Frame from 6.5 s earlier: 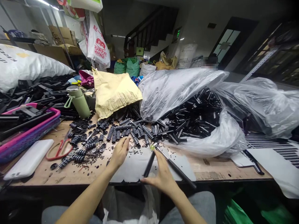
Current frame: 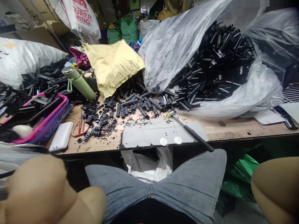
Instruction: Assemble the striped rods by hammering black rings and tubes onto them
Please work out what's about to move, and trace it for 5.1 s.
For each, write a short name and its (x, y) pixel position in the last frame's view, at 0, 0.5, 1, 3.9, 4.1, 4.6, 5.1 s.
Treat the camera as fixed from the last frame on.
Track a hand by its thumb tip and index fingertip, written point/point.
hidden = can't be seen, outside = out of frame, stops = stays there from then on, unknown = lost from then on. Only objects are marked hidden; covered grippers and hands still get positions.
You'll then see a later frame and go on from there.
hammer with yellow tip and black handle: (191, 131) (191, 131) (191, 131) (191, 131) (191, 131) (180, 138) (171, 140)
black plastic tube: hidden hidden hidden (151, 137) (151, 131) stops

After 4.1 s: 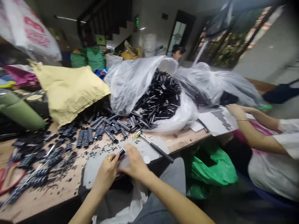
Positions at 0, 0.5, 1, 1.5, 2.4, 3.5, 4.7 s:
hammer with yellow tip and black handle: (154, 146) (147, 156) (139, 162) (126, 165) (142, 155) stops
black plastic tube: hidden hidden hidden hidden hidden (113, 164) (91, 174)
striped rod: hidden hidden hidden hidden hidden (105, 164) (87, 178)
left hand: (117, 161)/(121, 153) (113, 161)/(119, 153) (117, 162)/(119, 152) (121, 162)/(123, 152) (99, 137)/(99, 135) (104, 151)/(110, 146) (91, 160)/(97, 155)
right hand: (124, 166)/(127, 146) (145, 152)/(150, 151) (139, 163)/(143, 169) (127, 168)/(130, 172) (135, 125)/(135, 125) (111, 184)/(116, 144) (86, 195)/(90, 155)

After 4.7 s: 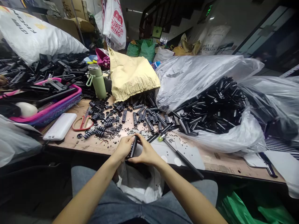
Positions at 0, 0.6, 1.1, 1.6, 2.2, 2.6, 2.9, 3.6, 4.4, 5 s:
hammer with yellow tip and black handle: (180, 156) (180, 156) (180, 156) (180, 156) (178, 164) (159, 165) (182, 156) (197, 160) stops
black plastic tube: (134, 147) (136, 147) (136, 144) (134, 141) (155, 146) (156, 149) (157, 151) hidden hidden hidden
left hand: (137, 137)/(139, 136) (140, 138)/(142, 136) (137, 143)/(139, 135) (131, 147)/(137, 139) (151, 150)/(156, 145) (160, 160)/(160, 145) (159, 154)/(159, 150) (165, 133)/(165, 133) (149, 125)/(147, 125) (150, 121)/(151, 120)
right hand: (130, 161)/(136, 133) (131, 161)/(138, 133) (132, 156)/(136, 133) (161, 145)/(162, 136) (182, 164)/(180, 170) (163, 167)/(162, 172) (182, 158)/(182, 164) (178, 140)/(177, 138) (166, 156)/(174, 142) (163, 159)/(173, 142)

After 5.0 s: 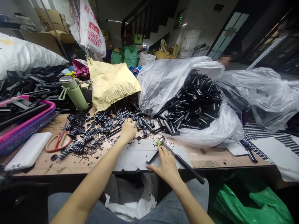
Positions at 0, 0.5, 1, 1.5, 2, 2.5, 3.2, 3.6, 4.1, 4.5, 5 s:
hammer with yellow tip and black handle: (180, 160) (180, 160) (180, 160) (180, 160) (180, 160) (180, 160) (166, 165) (150, 166) (172, 155) (177, 160) (177, 160)
black plastic tube: (154, 157) (153, 155) (151, 156) (140, 157) (136, 158) (142, 151) (143, 153) (134, 153) hidden hidden hidden
striped rod: hidden (133, 132) (133, 144) (135, 155) (133, 160) hidden hidden hidden hidden hidden hidden
black plastic tube: (114, 133) (114, 133) (114, 133) (114, 133) (114, 133) (114, 133) (114, 133) (114, 133) (112, 132) (135, 152) (146, 156)
left hand: (133, 127)/(135, 125) (137, 135)/(138, 126) (135, 144)/(135, 140) (137, 142)/(141, 141) (139, 143)/(141, 147) (142, 154)/(143, 144) (141, 159)/(145, 150) (146, 160)/(148, 150) (115, 132)/(117, 134) (136, 149)/(135, 153) (123, 119)/(124, 118)
right hand: (148, 165)/(157, 145) (148, 163)/(159, 141) (146, 166)/(156, 143) (138, 173)/(142, 141) (135, 172)/(138, 141) (140, 162)/(144, 141) (165, 165)/(166, 172) (150, 167)/(152, 174) (166, 150)/(169, 150) (131, 167)/(138, 135) (142, 166)/(150, 142)

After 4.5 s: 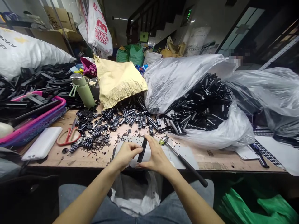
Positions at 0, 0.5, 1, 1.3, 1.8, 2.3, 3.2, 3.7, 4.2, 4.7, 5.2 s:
black plastic tube: (142, 151) (152, 155) (153, 155) (151, 153) (146, 137) (143, 138) (143, 142) (143, 144) (152, 144) (143, 154) (150, 148)
striped rod: hidden hidden (129, 125) (133, 137) (131, 141) (129, 143) (131, 146) (133, 149) (136, 152) (140, 155) hidden
left hand: (144, 148)/(142, 152) (130, 118)/(130, 117) (132, 118)/(134, 116) (135, 129)/(139, 124) (136, 140)/(137, 137) (134, 141)/(136, 139) (135, 145)/(137, 139) unknown
right hand: (138, 165)/(146, 134) (148, 164)/(156, 142) (149, 165)/(157, 143) (146, 166)/(155, 141) (146, 140)/(148, 134) (144, 136)/(146, 139) (138, 143)/(136, 142) (144, 148)/(142, 146) (145, 149)/(151, 136) (142, 167)/(145, 138) (146, 160)/(151, 139)

